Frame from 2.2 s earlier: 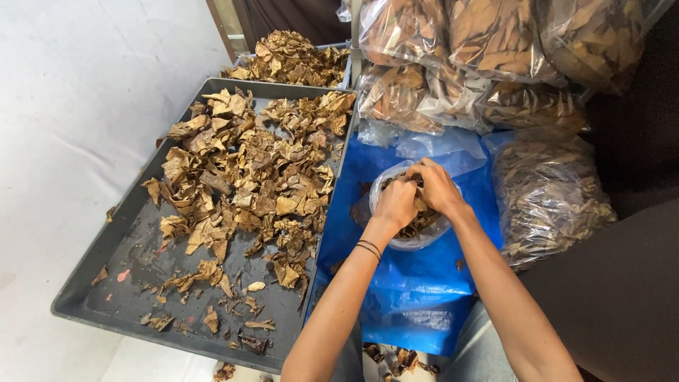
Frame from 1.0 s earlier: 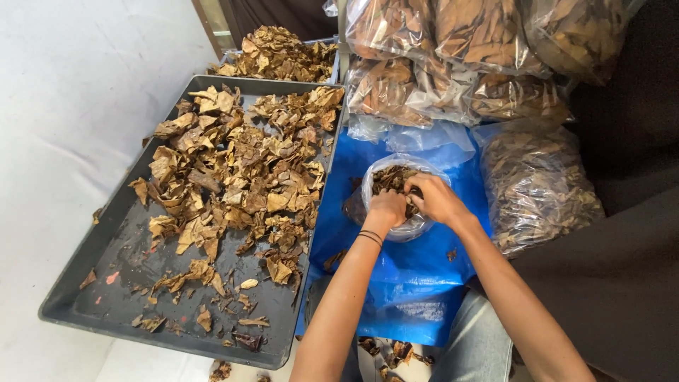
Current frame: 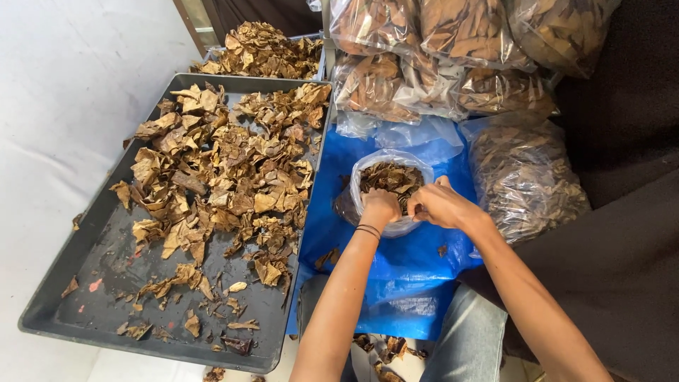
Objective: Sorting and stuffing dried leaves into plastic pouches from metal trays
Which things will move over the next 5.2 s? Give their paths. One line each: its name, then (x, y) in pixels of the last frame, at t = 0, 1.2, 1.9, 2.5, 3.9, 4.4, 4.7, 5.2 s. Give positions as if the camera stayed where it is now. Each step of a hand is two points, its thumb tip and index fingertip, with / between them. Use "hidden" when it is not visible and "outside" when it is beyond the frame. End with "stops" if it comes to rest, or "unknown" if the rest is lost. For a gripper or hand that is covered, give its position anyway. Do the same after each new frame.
handful of brown dried leaves: hidden hidden hidden (235, 237) (211, 232) stops
left hand: (395, 207)/(386, 209) (394, 195)/(386, 188) (254, 211)/(260, 195) (233, 273)/(229, 253) (198, 250)/(202, 242) (190, 252)/(194, 246) (198, 252)/(200, 243) (205, 237)/(205, 229)
right hand: (417, 219)/(419, 220) (405, 210)/(401, 207) (273, 227)/(270, 218) (244, 226)/(237, 220) (233, 231)/(223, 225) (241, 239)/(228, 232) (233, 244)/(222, 235) (217, 248)/(214, 229)

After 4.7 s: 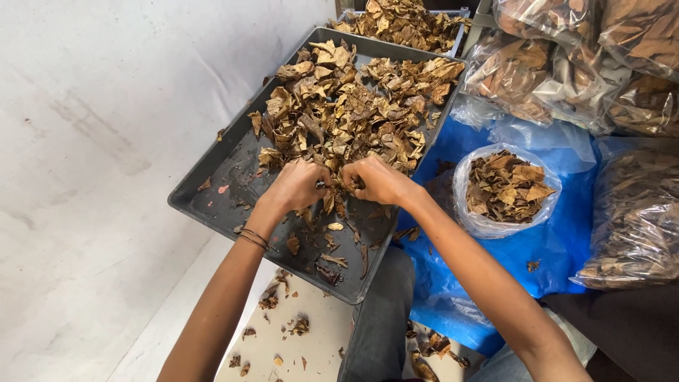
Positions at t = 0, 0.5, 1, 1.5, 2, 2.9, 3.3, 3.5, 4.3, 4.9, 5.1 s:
handful of brown dried leaves: (335, 183) (333, 180) (331, 180) (328, 174) (312, 184) (323, 163) (341, 143) (383, 123) (534, 157) (513, 178) (511, 176)
left hand: (323, 194)/(325, 187) (330, 183)/(330, 176) (325, 181)/(326, 175) (309, 210)/(309, 191) (308, 200)/(306, 186) (317, 179)/(316, 166) (337, 152)/(337, 138) (375, 136)/(376, 122) (517, 165)/(521, 155) (489, 177)/(491, 174) (493, 164)/(494, 154)
right hand: (354, 195)/(349, 184) (342, 195)/(342, 178) (345, 190)/(344, 176) (343, 174)/(340, 162) (332, 183)/(322, 170) (335, 171)/(330, 157) (353, 150)/(348, 132) (391, 136)/(389, 115) (538, 172)/(544, 155) (527, 185)/(518, 173) (519, 185)/(511, 177)

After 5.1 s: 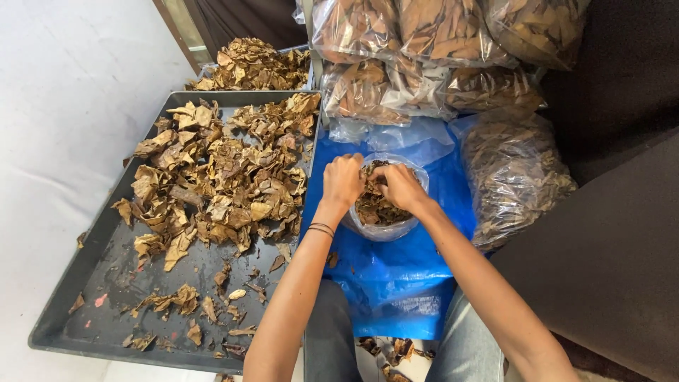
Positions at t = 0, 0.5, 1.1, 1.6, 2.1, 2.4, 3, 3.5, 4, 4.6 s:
left hand: (359, 176)/(357, 166) (359, 177)/(351, 177) (354, 183)/(352, 168) (349, 179)/(349, 162) (349, 183)/(351, 165) (344, 183)/(350, 167) (344, 182)/(349, 167) (346, 181)/(349, 167) (348, 191)/(348, 168) (349, 190)/(347, 169)
right hand: (381, 189)/(373, 183) (370, 193)/(367, 191) (357, 195)/(360, 199) (370, 183)/(364, 179) (368, 214)/(381, 187) (374, 219)/(383, 198) (377, 223)/(385, 219) (375, 223)/(382, 217) (374, 223)/(382, 218) (374, 219)/(382, 202)

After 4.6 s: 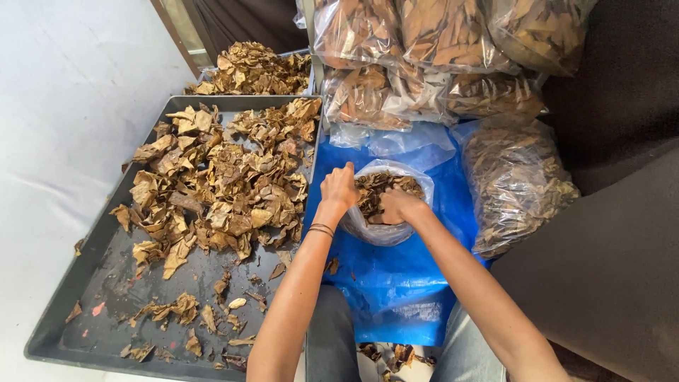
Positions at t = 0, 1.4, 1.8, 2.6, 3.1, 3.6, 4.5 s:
handful of small dried leaf scraps: hidden hidden hidden hidden (168, 304) (152, 311) (144, 330)
left hand: (350, 191)/(349, 170) (348, 189)/(351, 180) (349, 193)/(346, 179) (241, 232)/(241, 217) (157, 322)/(157, 300) (151, 318)/(154, 314) (130, 344)/(132, 323)
right hand: (376, 220)/(384, 202) (369, 217)/(377, 213) (370, 216)/(375, 210) (265, 237)/(259, 237) (205, 286)/(198, 282) (164, 316)/(162, 309) (183, 352)/(165, 344)

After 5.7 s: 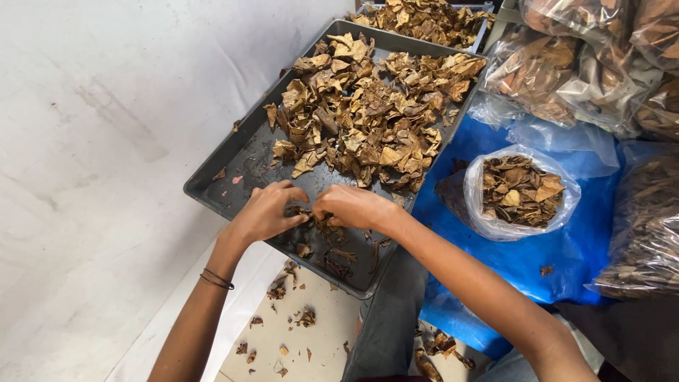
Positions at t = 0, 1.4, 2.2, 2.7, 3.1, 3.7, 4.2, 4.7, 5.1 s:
handful of small dried leaf scraps: (310, 214) (348, 184) (497, 142) (555, 176) (539, 180) (539, 169) hidden hidden hidden
left hand: (302, 220)/(305, 205) (339, 192)/(343, 178) (502, 160)/(493, 133) (587, 194)/(551, 169) (558, 192)/(536, 177) (555, 158)/(531, 140) (466, 107)/(469, 87) (361, 147)/(361, 131) (350, 166)/(350, 153)
right hand: (330, 222)/(321, 218) (358, 192)/(356, 187) (495, 152)/(508, 140) (560, 183)/(567, 172) (544, 193)/(535, 186) (543, 167)/(537, 161) (443, 143)/(446, 139) (391, 164)/(388, 150) (388, 159)/(379, 148)

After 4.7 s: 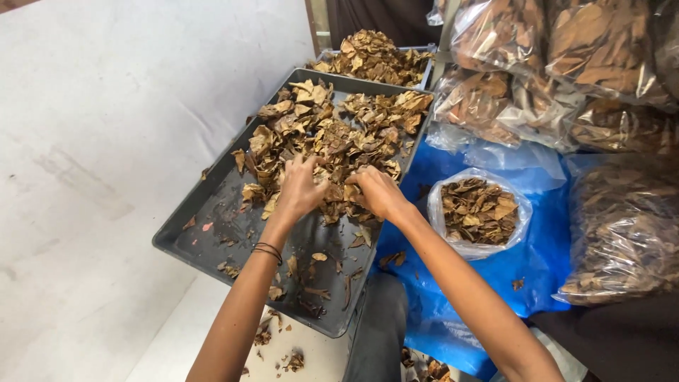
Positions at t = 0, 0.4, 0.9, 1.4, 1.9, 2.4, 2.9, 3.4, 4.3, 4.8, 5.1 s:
handful of large tan dried leaves: (336, 188) (330, 193) (317, 194) (310, 190) (300, 198) (301, 197) (321, 208) (325, 210) (410, 148) (506, 169) (503, 186)
left hand: (327, 182)/(326, 167) (318, 200)/(318, 189) (308, 197)/(310, 186) (300, 186)/(300, 174) (289, 190)/(288, 177) (284, 199)/(285, 186) (297, 216)/(302, 199) (296, 210)/(299, 204) (398, 157)/(402, 142) (507, 180)/(488, 157) (505, 197)/(485, 172)
right hand: (355, 195)/(351, 183) (351, 192)/(343, 182) (333, 198)/(321, 187) (329, 194)/(319, 179) (317, 211)/(308, 196) (319, 201)/(311, 191) (350, 231)/(333, 212) (347, 226)/(338, 208) (410, 148)/(415, 135) (500, 167)/(511, 155) (500, 190)/(507, 179)

